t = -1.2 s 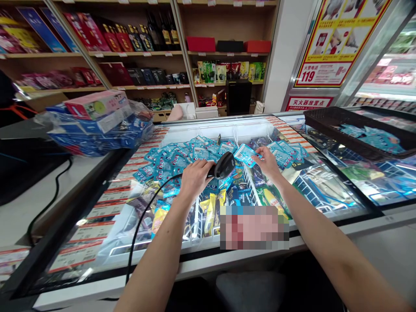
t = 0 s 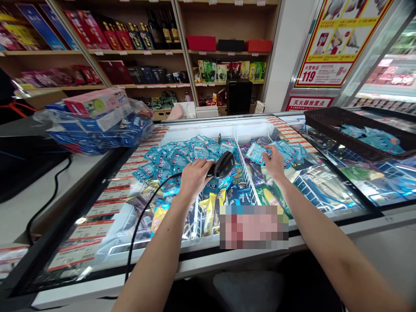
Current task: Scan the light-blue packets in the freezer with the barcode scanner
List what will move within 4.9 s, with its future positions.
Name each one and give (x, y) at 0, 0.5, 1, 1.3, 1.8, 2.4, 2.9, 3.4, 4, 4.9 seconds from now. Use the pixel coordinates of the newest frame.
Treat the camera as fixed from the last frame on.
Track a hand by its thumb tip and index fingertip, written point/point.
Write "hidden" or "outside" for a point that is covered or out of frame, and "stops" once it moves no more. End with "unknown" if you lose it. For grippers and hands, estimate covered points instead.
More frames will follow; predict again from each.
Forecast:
black corded barcode scanner: (223, 165) (220, 164) (211, 160) (203, 155) (203, 156) (209, 157) (219, 162) (222, 164) stops
light-blue packet: (257, 153) (266, 154) (266, 150) hidden hidden hidden hidden hidden hidden hidden
light-blue packet: hidden hidden hidden hidden (230, 154) (243, 156) (246, 151) (246, 151) (242, 154) (243, 155)
left hand: (213, 174)/(215, 164) (210, 174)/(212, 163) (203, 170)/(203, 161) (196, 166)/(194, 157) (196, 167)/(194, 157) (201, 168)/(201, 159) (208, 173)/(210, 162) (212, 174)/(214, 164) stops
right hand: (264, 153)/(265, 148) (260, 157)/(265, 152) (261, 155)/(266, 148) (239, 162)/(237, 151) (233, 163)/(232, 160) (244, 161)/(250, 155) (255, 156)/(256, 149) (255, 156)/(256, 149) (251, 158)/(252, 151) (251, 159)/(251, 151)

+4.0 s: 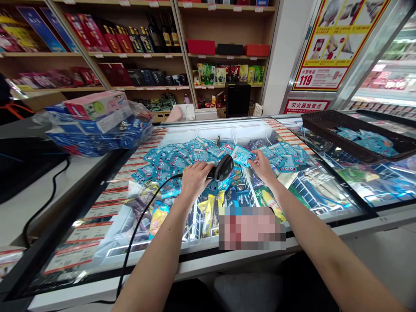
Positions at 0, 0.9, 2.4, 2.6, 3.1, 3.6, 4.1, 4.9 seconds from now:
black corded barcode scanner: (222, 168) (222, 169) (196, 158) (197, 159) (200, 158) (212, 165) stops
light-blue packet: hidden hidden (216, 170) (218, 170) (223, 156) (227, 154) (228, 153) (237, 158)
left hand: (213, 177)/(215, 167) (212, 178)/(215, 167) (190, 171)/(188, 161) (190, 171)/(188, 162) (192, 171)/(191, 160) (202, 177)/(203, 165) stops
right hand: (250, 160)/(251, 153) (249, 161)/(250, 154) (212, 179)/(218, 169) (217, 178)/(221, 170) (231, 161)/(235, 158) (235, 159)/(237, 155) (235, 158)/(237, 155) (246, 156)/(247, 151)

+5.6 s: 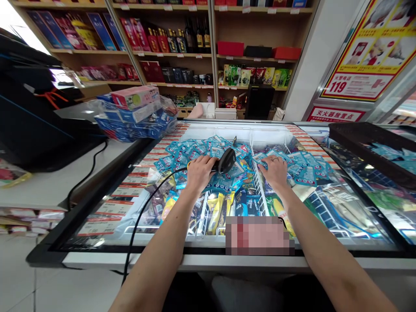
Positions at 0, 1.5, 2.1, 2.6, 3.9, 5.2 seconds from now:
light-blue packet: hidden (242, 167) (248, 162) (253, 156) (255, 156) (263, 160)
right hand: (261, 164)/(263, 162) (248, 171)/(243, 166) (248, 168)/(254, 159) (258, 162)/(259, 155) (259, 161)/(260, 154) (270, 162)/(272, 154)

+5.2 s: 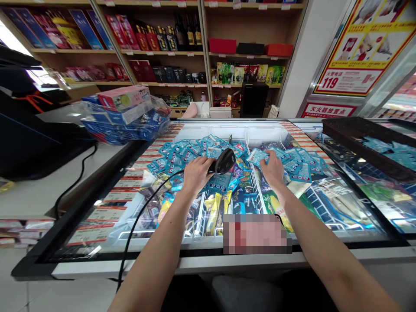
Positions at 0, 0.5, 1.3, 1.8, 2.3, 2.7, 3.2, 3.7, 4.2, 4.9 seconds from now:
black corded barcode scanner: (224, 162) (218, 159) (210, 155) (214, 159) (214, 159) (219, 162) (223, 163) (224, 164) (224, 162) (218, 160)
light-blue packet: (258, 158) (267, 158) hidden hidden hidden hidden hidden hidden hidden hidden
light-blue packet: hidden hidden (224, 175) (237, 171) (244, 163) (244, 159) (245, 156) (246, 156) (250, 156) (265, 161)
left hand: (214, 172)/(215, 161) (209, 169)/(210, 158) (203, 166)/(202, 156) (206, 167)/(206, 158) (206, 168)/(207, 158) (210, 171)/(212, 161) (214, 173)/(215, 162) (216, 174)/(216, 163) (214, 172)/(216, 162) (209, 169)/(210, 159)
right hand: (265, 159)/(267, 152) (260, 160)/(260, 154) (234, 185)/(225, 178) (236, 179)/(238, 168) (242, 173)/(251, 154) (246, 168)/(253, 148) (251, 163)/(252, 147) (249, 163)/(250, 150) (256, 161)/(255, 147) (257, 163)/(256, 161)

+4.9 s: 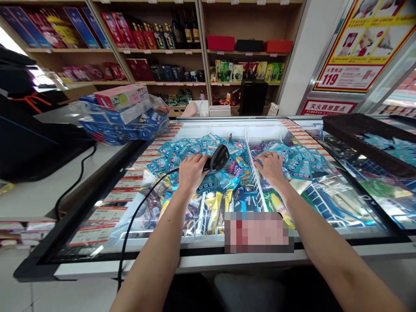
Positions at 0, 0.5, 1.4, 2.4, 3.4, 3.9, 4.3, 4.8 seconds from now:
black corded barcode scanner: (218, 159) (209, 154) (203, 152) (210, 158) (213, 157) (220, 160) (226, 162) (226, 163)
light-blue packet: hidden hidden hidden (232, 169) (245, 167) (250, 157) (250, 157) (252, 154)
left hand: (209, 168)/(210, 158) (202, 165)/(202, 155) (196, 164)/(195, 155) (201, 168)/(202, 158) (203, 168)/(204, 157) (210, 171)/(212, 160) (215, 172)/(217, 161) (216, 173)/(218, 162)
right hand: (257, 161)/(257, 160) (266, 159)/(264, 158) (251, 163)/(255, 159) (234, 168)/(232, 167) (243, 166)/(249, 159) (255, 159)/(258, 156) stops

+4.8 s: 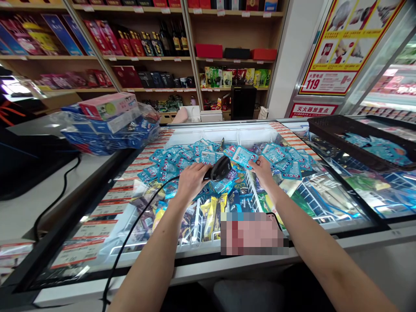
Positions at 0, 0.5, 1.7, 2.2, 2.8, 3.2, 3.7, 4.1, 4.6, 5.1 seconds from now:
black corded barcode scanner: (220, 168) (220, 168) (223, 171) (218, 166) (198, 160) (195, 158) (194, 157) (194, 157) (200, 162) (204, 163)
light-blue packet: (244, 158) (243, 158) (244, 158) (246, 157) (256, 162) hidden hidden hidden hidden hidden
light-blue packet: hidden hidden hidden hidden hidden hidden (209, 162) (209, 162) (209, 162) (225, 158)
left hand: (210, 178)/(212, 168) (210, 178)/(212, 168) (213, 180)/(214, 169) (208, 177)/(210, 166) (191, 171)/(190, 162) (189, 170)/(187, 160) (188, 170)/(186, 160) (189, 170)/(186, 160) (193, 172)/(192, 163) (196, 174)/(196, 164)
right hand: (249, 161)/(253, 160) (249, 161)/(252, 160) (249, 161)/(252, 160) (251, 160)/(256, 155) (252, 165)/(252, 161) (249, 165)/(247, 161) (222, 178)/(214, 174) (233, 171)/(231, 171) (227, 170)/(234, 163) (238, 162)/(241, 160)

